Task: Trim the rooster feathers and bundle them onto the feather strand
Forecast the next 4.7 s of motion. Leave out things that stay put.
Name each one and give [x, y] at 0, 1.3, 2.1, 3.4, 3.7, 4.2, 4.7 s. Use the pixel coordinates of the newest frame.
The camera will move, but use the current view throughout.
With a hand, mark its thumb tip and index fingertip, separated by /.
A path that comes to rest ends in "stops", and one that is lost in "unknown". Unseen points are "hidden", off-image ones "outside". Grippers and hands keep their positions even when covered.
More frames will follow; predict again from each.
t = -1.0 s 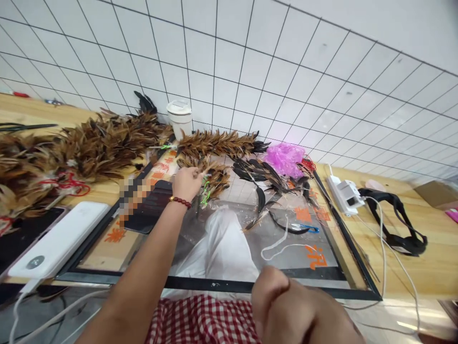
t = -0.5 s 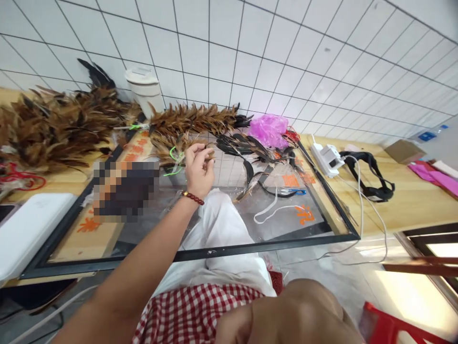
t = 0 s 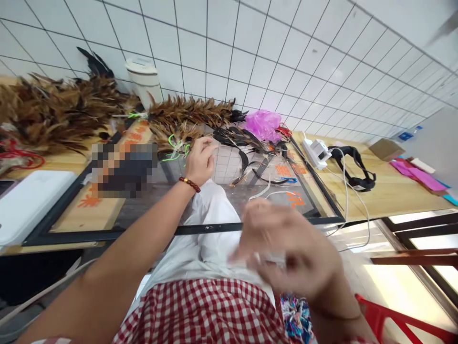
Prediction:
glossy green-black rooster feather: hidden [229, 134] [222, 134] [221, 126] [221, 120] [217, 125] [216, 126]
long black rooster feather: hidden [247, 133] [271, 107] hidden hidden hidden hidden
dark rooster feather: hidden hidden hidden hidden [253, 140] [251, 147] [248, 155]
left hand: [212, 157]/[219, 147] [227, 141]/[227, 142] [227, 146]/[226, 147] [219, 141]/[222, 145] [225, 144]/[225, 146] stops
right hand: [245, 236]/[226, 230] [252, 145]/[253, 145] [262, 117]/[263, 121] [270, 137]/[270, 142] [264, 143]/[260, 142] [264, 156]/[262, 156] [250, 140]/[245, 136]

